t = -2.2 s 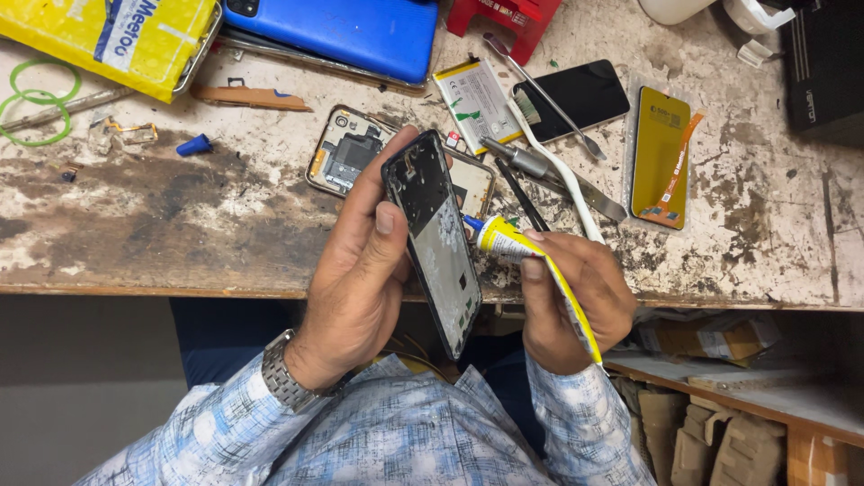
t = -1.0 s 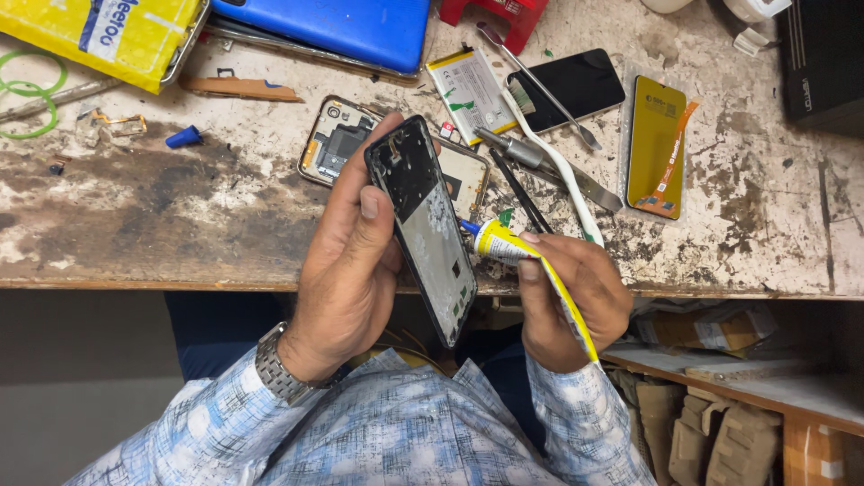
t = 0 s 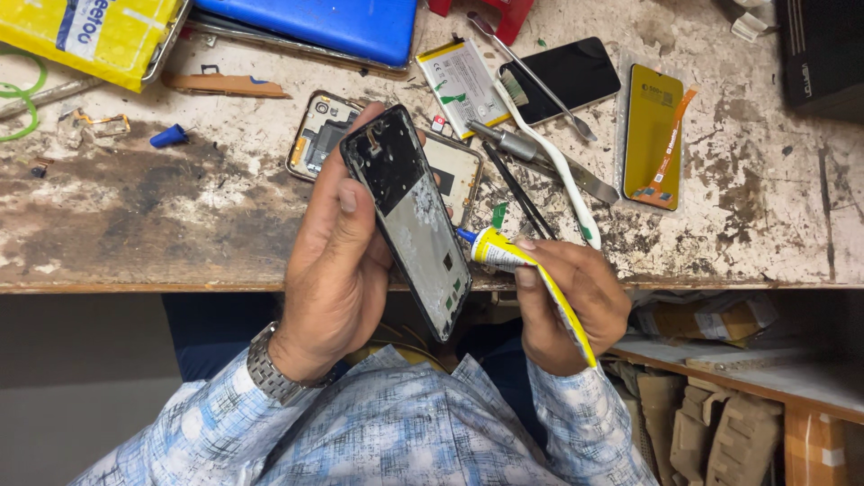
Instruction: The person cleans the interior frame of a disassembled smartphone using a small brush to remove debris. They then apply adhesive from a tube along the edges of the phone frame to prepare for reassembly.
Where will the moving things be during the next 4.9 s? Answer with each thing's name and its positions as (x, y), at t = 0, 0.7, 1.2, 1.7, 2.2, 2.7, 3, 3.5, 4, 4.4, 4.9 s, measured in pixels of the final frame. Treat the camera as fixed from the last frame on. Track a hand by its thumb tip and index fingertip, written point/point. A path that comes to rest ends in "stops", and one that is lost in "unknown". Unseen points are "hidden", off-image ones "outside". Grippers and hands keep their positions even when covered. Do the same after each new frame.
black and silver phone frame: (406, 221) (401, 216) (398, 214) (398, 211) (396, 204) (393, 201) stops
yellow adhesive tube: (540, 269) (541, 272) (540, 274) (541, 278) (543, 280) (544, 280) (543, 282) (543, 287) (545, 290) (545, 291) (553, 291)
left hand: (351, 182)/(375, 110) (342, 180)/(364, 108) (339, 177)/(361, 106) (339, 177)/(361, 106) (340, 175)/(358, 107) (334, 173)/(353, 106) (334, 173)/(353, 105) (336, 172)/(354, 108) (336, 174)/(354, 108) (337, 178)/(353, 108) (329, 174)/(350, 106)
right hand: (522, 261)/(531, 245) (525, 265)/(533, 249) (525, 267)/(533, 251) (525, 271)/(533, 252) (526, 272)/(534, 257) (528, 276)/(536, 258) (528, 277)/(538, 260) (529, 281)/(536, 264) (530, 282)/(536, 266) stops

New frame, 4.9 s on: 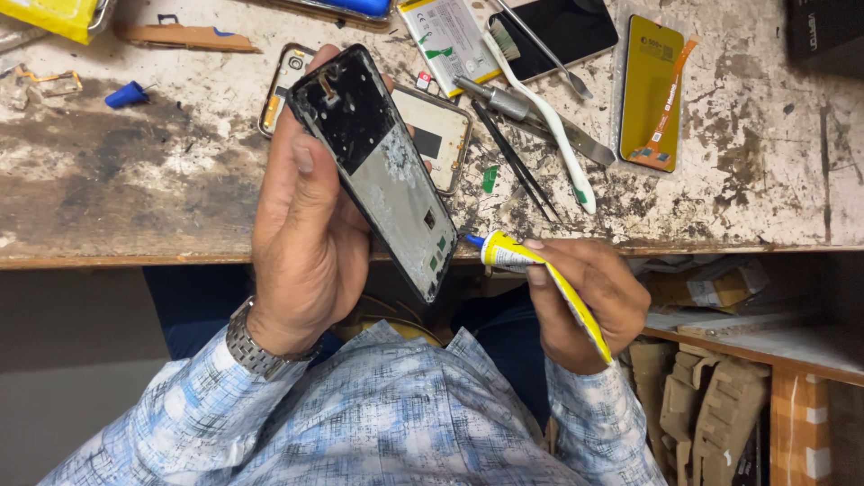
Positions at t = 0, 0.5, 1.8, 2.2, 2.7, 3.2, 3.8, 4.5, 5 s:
black and silver phone frame: (374, 171) (413, 221) (409, 235) (409, 235) (409, 239) (403, 232) (389, 223) (376, 214) (368, 182)
yellow adhesive tube: (551, 270) (649, 271) (558, 175) (564, 174) (534, 178) (543, 186) (571, 183) (588, 196) (524, 277)
left hand: (305, 146)/(328, 71) (330, 146)/(391, 75) (337, 135)/(427, 115) (339, 138)/(427, 109) (350, 147)/(428, 133) (348, 144)/(419, 117) (338, 120)/(427, 129) (317, 131)/(427, 122) (261, 90)/(399, 106)
right hand: (532, 261)/(540, 246) (634, 250)/(645, 227) (540, 169)/(554, 148) (546, 166)/(562, 140) (506, 165)/(518, 141) (513, 170)/(521, 149) (570, 172)/(560, 133) (587, 189)/(557, 161) (508, 278)/(505, 245)

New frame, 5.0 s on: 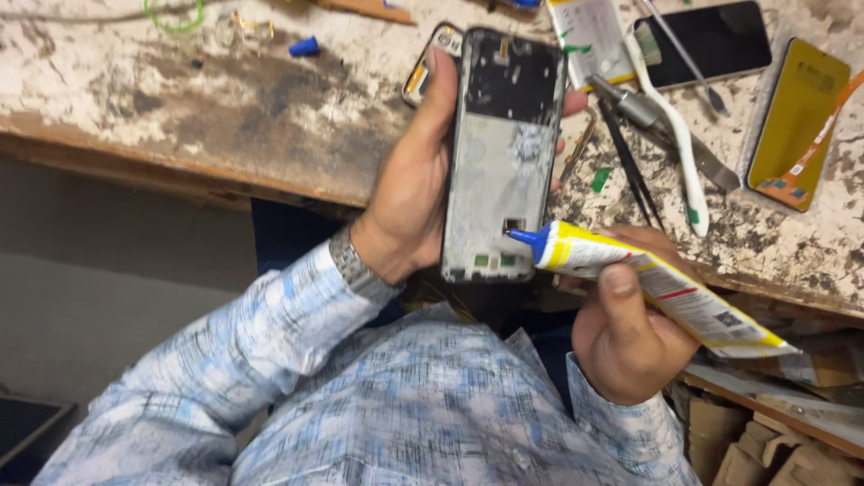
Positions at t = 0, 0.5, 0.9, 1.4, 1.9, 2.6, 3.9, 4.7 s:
black and silver phone frame: (502, 157) (502, 128) (506, 126) (481, 132) (434, 191) (91, 143) (272, 212) (264, 217)
yellow adhesive tube: (641, 279) (599, 305) (599, 307) (708, 283) (518, 211) (253, 132) (404, 198) (389, 202)
small blue tube cap: (304, 47) (304, 47) (304, 47) (304, 47) (304, 47) (304, 47) (483, 36) (470, 33)
left hand: (428, 59)/(549, 87) (409, 50)/(529, 37) (412, 44)/(529, 36) (384, 36)/(522, 32) (305, 65)/(492, 52) outside outside/(353, 27) outside/(349, 27)
right hand: (624, 276)/(624, 244) (563, 287)/(566, 269) (565, 290)/(568, 272) (677, 277)/(703, 274) (515, 244)/(508, 220) (353, 41)/(343, 11) (515, 28)/outside (508, 32)/outside

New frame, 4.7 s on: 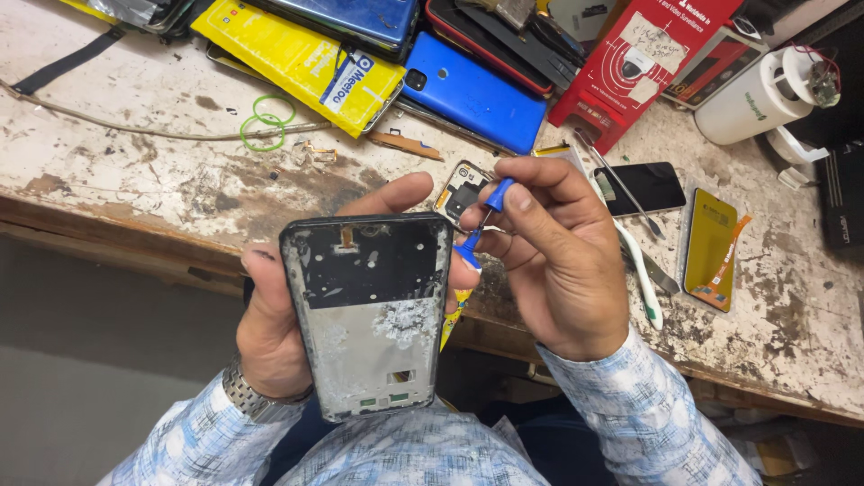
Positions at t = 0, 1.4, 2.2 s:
black and silver phone frame: (371, 313) (221, 274) (347, 258)
yellow adhesive tube: (456, 304) (392, 96) (268, 129)
small blue tube cap: (499, 194) outside (184, 89)
left hand: (238, 251)/(419, 185) (24, 232)/(206, 130) (231, 182)/(362, 147)
right hand: (522, 194)/(507, 169) (401, 89)/outside (482, 180)/(487, 140)

